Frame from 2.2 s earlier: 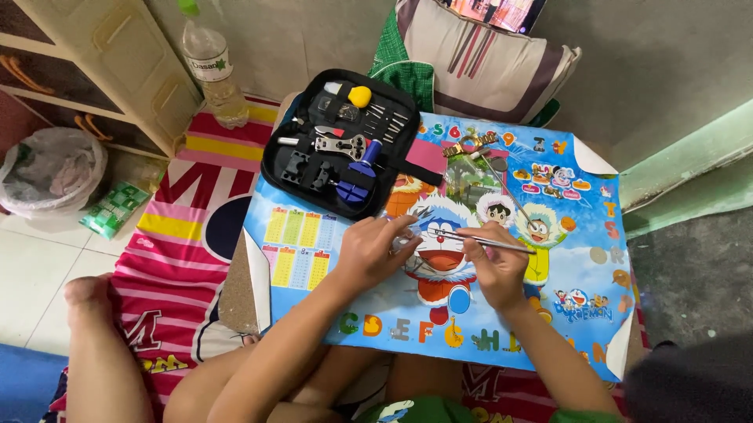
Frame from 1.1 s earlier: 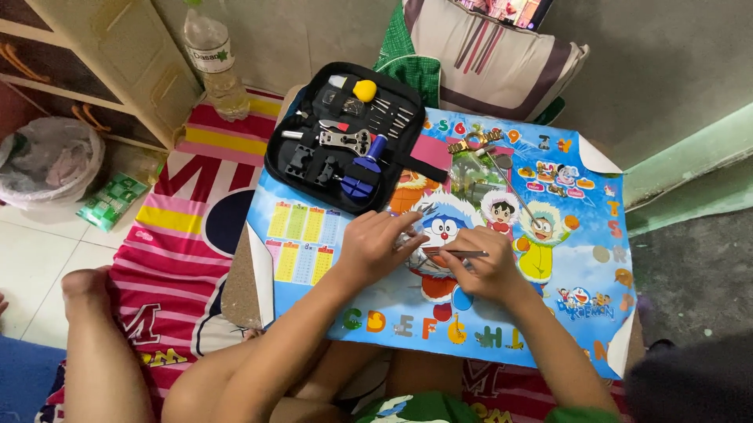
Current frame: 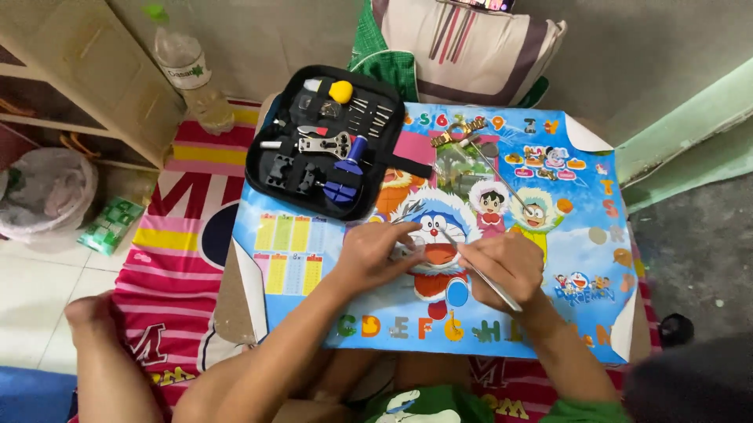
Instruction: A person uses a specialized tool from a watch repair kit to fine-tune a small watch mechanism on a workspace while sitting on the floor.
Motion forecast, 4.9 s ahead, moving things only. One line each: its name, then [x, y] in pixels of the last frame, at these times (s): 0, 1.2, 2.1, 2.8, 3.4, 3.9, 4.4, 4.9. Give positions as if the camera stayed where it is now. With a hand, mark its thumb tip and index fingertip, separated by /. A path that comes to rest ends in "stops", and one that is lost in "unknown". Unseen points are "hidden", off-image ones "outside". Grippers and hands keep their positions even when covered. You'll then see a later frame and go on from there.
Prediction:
metal tweezers: [485, 277] [454, 255] [500, 250] [455, 249] [454, 251] [481, 260] [473, 255] [463, 241]
small clear plastic container: [404, 249] [398, 239] [406, 249] [385, 227] [392, 239] [397, 234] stops
left hand: [422, 253]/[419, 225] [409, 238]/[410, 214] [417, 256]/[419, 225] [398, 224]/[388, 201] [405, 234]/[400, 214] [408, 235]/[405, 211] [408, 237]/[408, 214] [407, 239]/[409, 217]
right hand: [465, 256]/[454, 248] [439, 252]/[444, 255] [481, 241]/[468, 248] [436, 247]/[432, 252] [436, 246]/[438, 252] [462, 245]/[451, 242] [460, 250]/[448, 244] [445, 235]/[452, 241]

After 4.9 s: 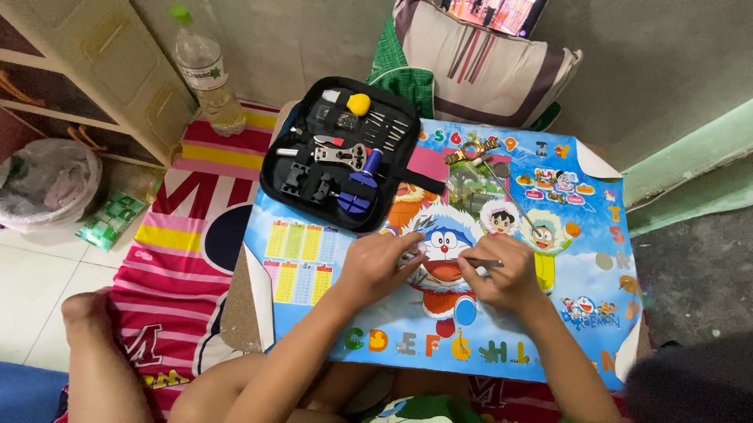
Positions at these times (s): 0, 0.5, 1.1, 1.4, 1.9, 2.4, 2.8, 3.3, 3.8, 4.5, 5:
metal tweezers: [474, 261] [471, 259] [483, 293] [503, 274] [459, 279] [460, 273] [458, 269] [458, 274] [448, 281] [501, 240] [491, 243]
left hand: [419, 256]/[423, 235] [419, 257]/[426, 236] [423, 260]/[429, 238] [421, 257]/[427, 238] [421, 256]/[420, 233] [422, 254]/[421, 233] [420, 255]/[422, 232] [418, 252]/[420, 229] [420, 252]/[420, 229] [419, 261]/[406, 209] [423, 272]/[427, 223]
right hand: [457, 253]/[464, 260] [458, 251]/[459, 258] [461, 282]/[450, 274] [478, 266]/[466, 270] [441, 273]/[443, 275] [445, 275]/[439, 275] [439, 276]/[437, 274] [434, 278]/[435, 276] [432, 280]/[432, 282] [471, 248]/[467, 258] [473, 244]/[465, 253]

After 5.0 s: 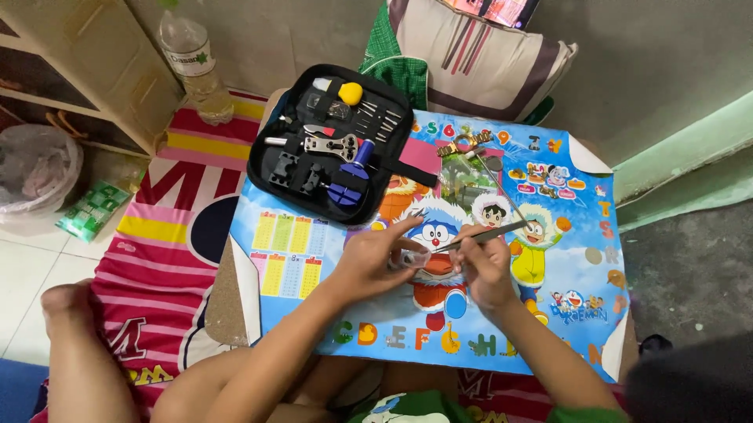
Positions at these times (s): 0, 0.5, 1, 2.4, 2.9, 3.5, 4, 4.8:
metal tweezers: [484, 236] [453, 267] [454, 268] [440, 292] [514, 287] [499, 274] [451, 275] [497, 274]
small clear plastic container: [409, 256] [402, 250] [403, 242] [405, 258] [414, 277] [408, 270] [392, 249] [400, 256]
left hand: [415, 265]/[420, 216] [410, 247]/[406, 208] [413, 241]/[397, 208] [414, 261]/[408, 247] [425, 279]/[417, 271] [418, 275]/[419, 270] [416, 252]/[411, 252] [421, 263]/[408, 259]
right hand: [466, 237]/[457, 246] [425, 277]/[428, 280] [428, 273]/[429, 279] [420, 288]/[438, 294] [461, 268]/[452, 279] [455, 263]/[447, 273] [421, 276]/[436, 285] [454, 257]/[452, 277]

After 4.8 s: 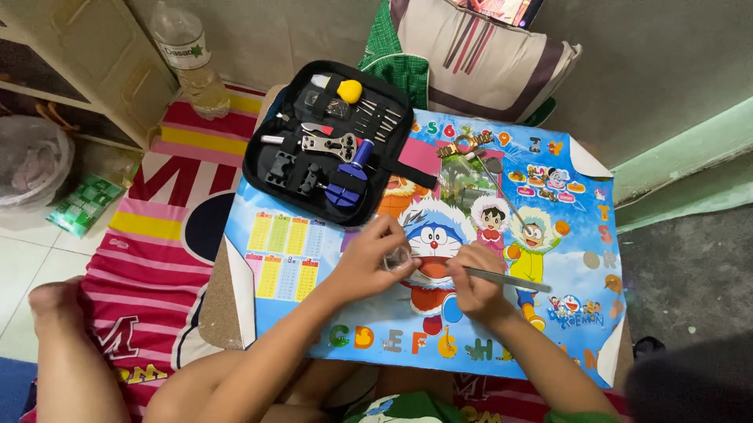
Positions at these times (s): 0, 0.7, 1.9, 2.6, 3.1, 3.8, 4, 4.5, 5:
metal tweezers: [494, 277] [482, 288] [478, 291] [498, 298] [487, 262] [513, 260] [493, 283] [489, 264] [444, 246]
small clear plastic container: [397, 257] [407, 278] [399, 267] [393, 260] [387, 256] [392, 264] stops
left hand: [417, 265]/[405, 260] [419, 286]/[412, 275] [418, 276]/[405, 269] [419, 273]/[406, 269] [415, 265]/[400, 266] [417, 272]/[403, 270] stops
right hand: [452, 259]/[448, 279] [433, 275]/[434, 292] [436, 269]/[449, 288] [465, 265]/[486, 279] [454, 266]/[467, 277] [458, 243]/[452, 258] [436, 262]/[431, 277] [466, 272]/[471, 284] [455, 254]/[466, 261]

